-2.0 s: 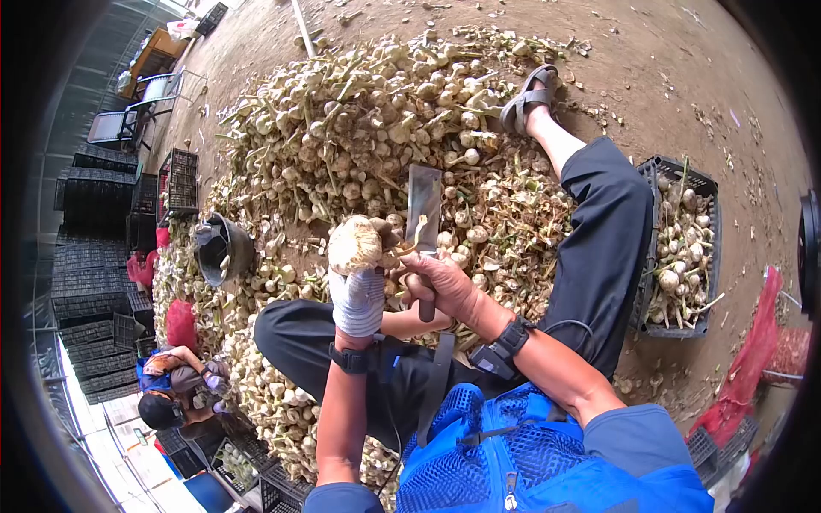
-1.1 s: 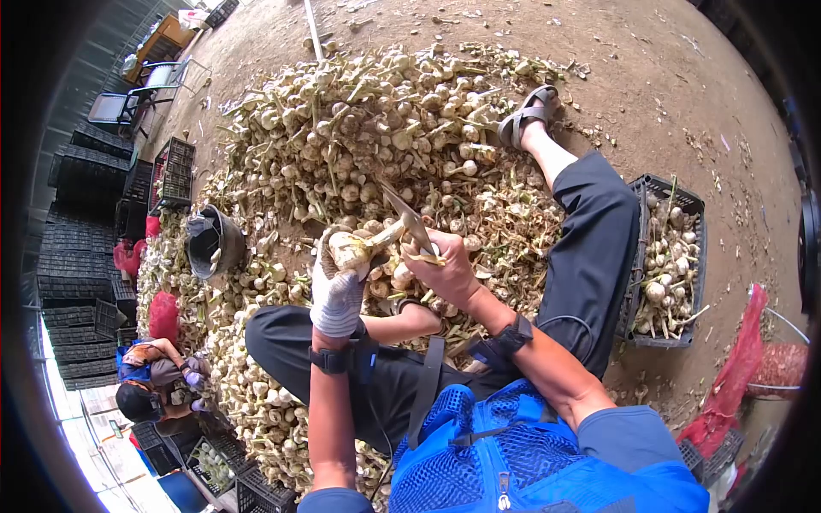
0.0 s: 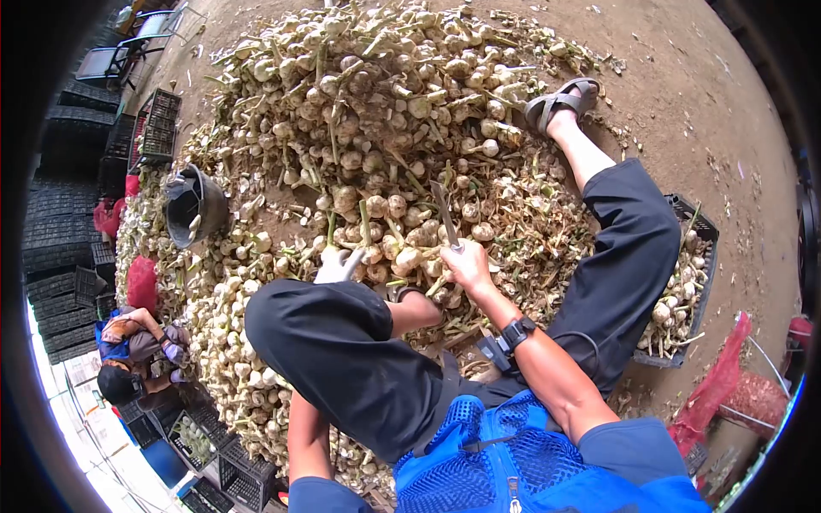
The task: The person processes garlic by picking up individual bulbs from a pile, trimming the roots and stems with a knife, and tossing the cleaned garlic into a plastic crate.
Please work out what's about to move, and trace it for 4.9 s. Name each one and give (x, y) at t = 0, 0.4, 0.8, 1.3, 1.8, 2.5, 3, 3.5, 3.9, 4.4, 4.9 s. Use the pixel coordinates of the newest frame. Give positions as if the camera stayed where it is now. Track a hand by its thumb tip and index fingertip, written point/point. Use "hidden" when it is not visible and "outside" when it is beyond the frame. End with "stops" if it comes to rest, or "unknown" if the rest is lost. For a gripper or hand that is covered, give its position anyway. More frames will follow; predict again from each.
cleaver knife: (446, 221) (445, 218) (449, 203) (392, 291) (417, 284) (477, 210) (445, 212) (464, 213) (448, 222) (453, 214) (447, 191)
garlic bulb: hidden (353, 245) (237, 200) (376, 247) (393, 255) (382, 248) (349, 241) (139, 334) hidden hidden hidden
garlic bulb: hidden hidden hidden hidden hidden hidden hidden hidden (370, 231) (369, 205) (231, 177)
left hand: (394, 277)/(392, 266) (362, 254)/(350, 239) (240, 211)/(235, 187) (394, 281)/(381, 236) (415, 287)/(404, 261) (416, 271)/(389, 210) (331, 253)/(351, 217) (138, 365)/(135, 317) (319, 248)/(308, 230) (382, 209)/(366, 193) (260, 193)/(252, 166)
right hand: (443, 249)/(448, 258) (441, 246)/(445, 255) (440, 237)/(443, 243) (426, 298)/(436, 278) (429, 269)/(438, 261) (448, 240)/(444, 248) (428, 250)/(430, 253) (449, 237)/(451, 245) (436, 248)/(438, 257) (440, 241)/(443, 247) (435, 227)/(442, 236)

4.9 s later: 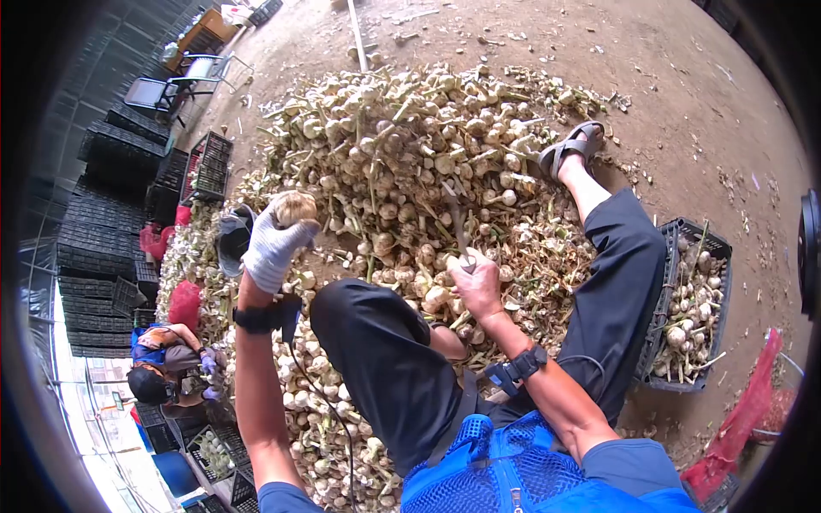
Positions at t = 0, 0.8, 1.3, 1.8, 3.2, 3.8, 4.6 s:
cleaver knife: (459, 231) (414, 291) (470, 239) (477, 220) (467, 261) (461, 256) (397, 305)
garlic bulb: (294, 210) (400, 269) (407, 262) (395, 278) hidden hidden hidden
garlic bulb: hidden hidden hidden hidden (369, 292) (358, 283) (384, 275)
left hand: (314, 224)/(308, 205) (423, 290)/(407, 260) (428, 267)/(416, 243) (411, 279)/(411, 260) (354, 315)/(351, 291) (357, 286)/(354, 288) (399, 318)/(377, 264)
right hand: (449, 260)/(456, 269) (421, 287)/(435, 283) (455, 262)/(450, 270) (452, 252)/(457, 260) (460, 283)/(462, 292) (453, 279)/(456, 286) (423, 310)/(428, 290)

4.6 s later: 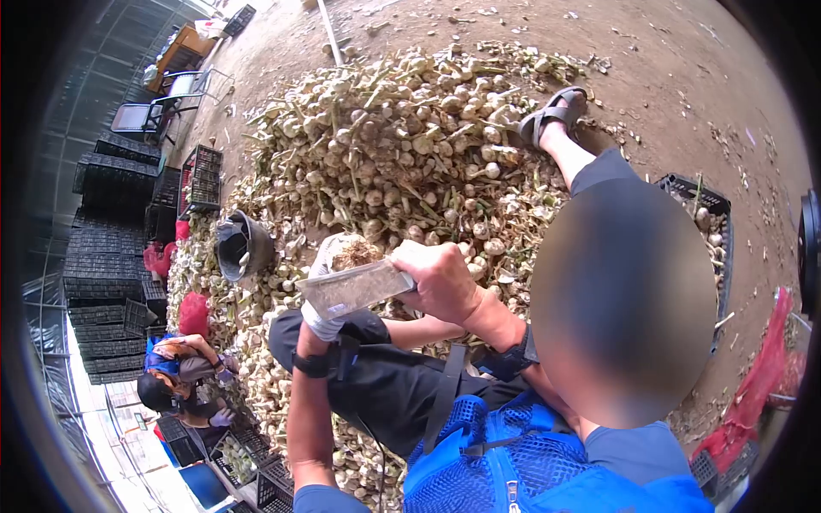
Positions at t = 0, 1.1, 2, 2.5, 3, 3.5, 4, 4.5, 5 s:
cleaver knife: (369, 283) (418, 213) (353, 246) (440, 253) (443, 238) (408, 275) (361, 244) (394, 211) (416, 187)
garlic bulb: (351, 255) (366, 256) (314, 308) (280, 318) hidden hidden hidden hidden hidden
left hand: (373, 296)/(347, 246) (392, 276)/(386, 249) (336, 300)/(324, 291) (298, 304)/(282, 293) (212, 365)/(205, 361) (278, 343)/(266, 325) (353, 335)/(313, 294) (361, 286)/(341, 247) (399, 329)/(354, 254)
right hand: (395, 286)/(398, 266) (413, 258)/(400, 265) (354, 281)/(371, 287) (439, 284)/(442, 288) (437, 261)/(445, 266) (431, 279)/(430, 275) (349, 274)/(353, 277) (395, 254)/(407, 267) (427, 231)/(433, 229)

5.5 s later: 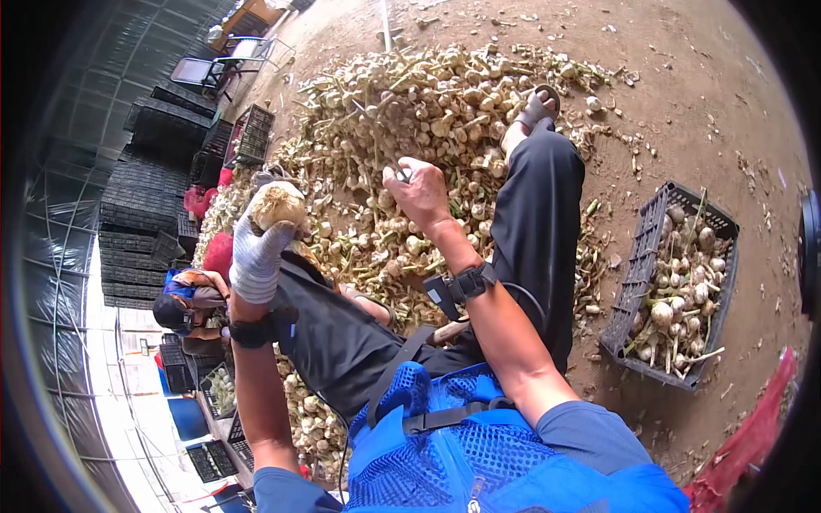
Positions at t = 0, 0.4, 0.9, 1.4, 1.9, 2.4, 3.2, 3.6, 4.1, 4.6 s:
cleaver knife: (387, 151) (372, 152) (327, 224) (339, 249) (391, 194) (372, 185) (431, 208) (416, 234) (391, 207) (343, 200)
garlic bulb: (278, 208) (307, 209) (310, 210) (322, 230) (322, 229) (298, 220) hidden hidden hidden hidden
garlic bulb: hidden hidden hidden hidden hidden hidden hidden hidden (371, 219) (305, 213)
left hand: (287, 225)/(291, 190) (316, 218)/(318, 191) (324, 232)/(312, 204) (335, 246)/(327, 226) (328, 236)/(328, 216) (291, 226)/(304, 208) (224, 270)/(229, 251) (250, 249)/(262, 233) (300, 239)/(298, 233) (312, 222)/(321, 207)
right hand: (387, 176)/(397, 172) (382, 179)/(391, 179) (344, 225)/(348, 208) (351, 244)/(353, 233) (381, 217)/(384, 224) (356, 213)/(359, 220) (431, 226)/(443, 228) (430, 244)/(433, 240) (385, 231)/(392, 232) (340, 219)/(349, 221)

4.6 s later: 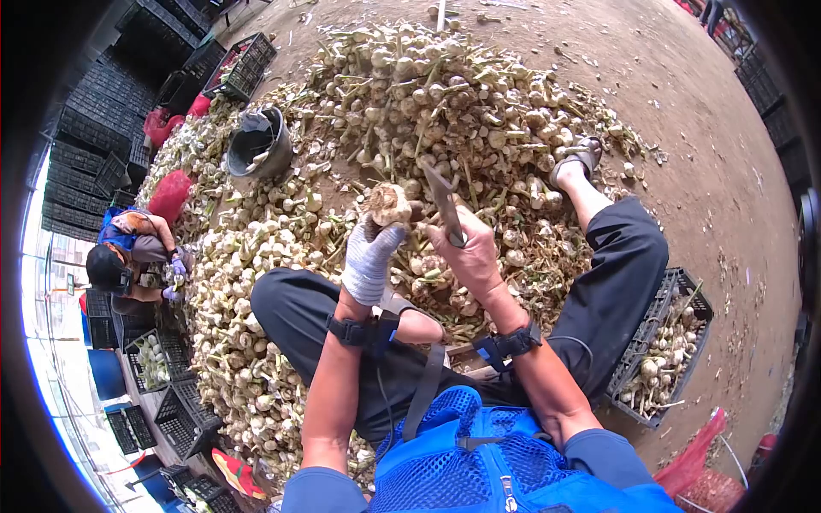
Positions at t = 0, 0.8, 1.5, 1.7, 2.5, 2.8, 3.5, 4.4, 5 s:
cleaver knife: (444, 205) (418, 255) (452, 211) (478, 194) (460, 249) (427, 262) (449, 249) (410, 242) (421, 254)
garlic bulb: (387, 205) (410, 228) (399, 216) (392, 224) (209, 236) hidden hidden hidden hidden
garlic bulb: hidden hidden hidden hidden hidden hidden (426, 255) (393, 219) (404, 227)
left hand: (403, 225)/(408, 203) (421, 266)/(415, 251) (417, 232)/(413, 202) (412, 237)/(404, 193) (188, 259)/(214, 206) (223, 250)/(245, 219) (288, 227)/(302, 213) (416, 252)/(397, 214) (432, 255)/(418, 221)
right hand: (432, 229)/(443, 234) (427, 249)/(439, 239) (427, 233)/(423, 237) (451, 217)/(452, 227) (456, 262)/(463, 262) (448, 273)/(450, 265) (455, 243)/(457, 243) (428, 242)/(440, 234) (426, 247)/(441, 241)

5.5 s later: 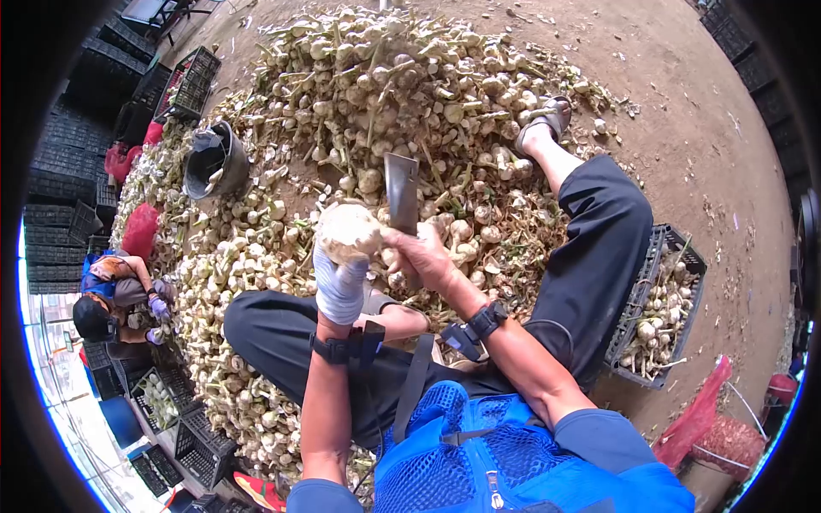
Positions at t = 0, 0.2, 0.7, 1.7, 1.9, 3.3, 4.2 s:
cleaver knife: (403, 208) (409, 201) (389, 208) (415, 221) (414, 218) (384, 247) (425, 202)
garlic bulb: (349, 232) (336, 234) (316, 230) hidden hidden hidden hidden
left hand: (358, 257)/(351, 209) (342, 256)/(342, 210) (307, 252)/(323, 210) (212, 268)/(225, 234) (221, 263)/(237, 234) (400, 254)/(378, 217) (376, 253)/(348, 194)
right hand: (385, 234)/(386, 240) (385, 229)/(385, 236) (385, 232)/(391, 232) (429, 234)/(436, 224) (424, 233)/(435, 223) (392, 245)/(406, 233) (398, 224)/(395, 228)

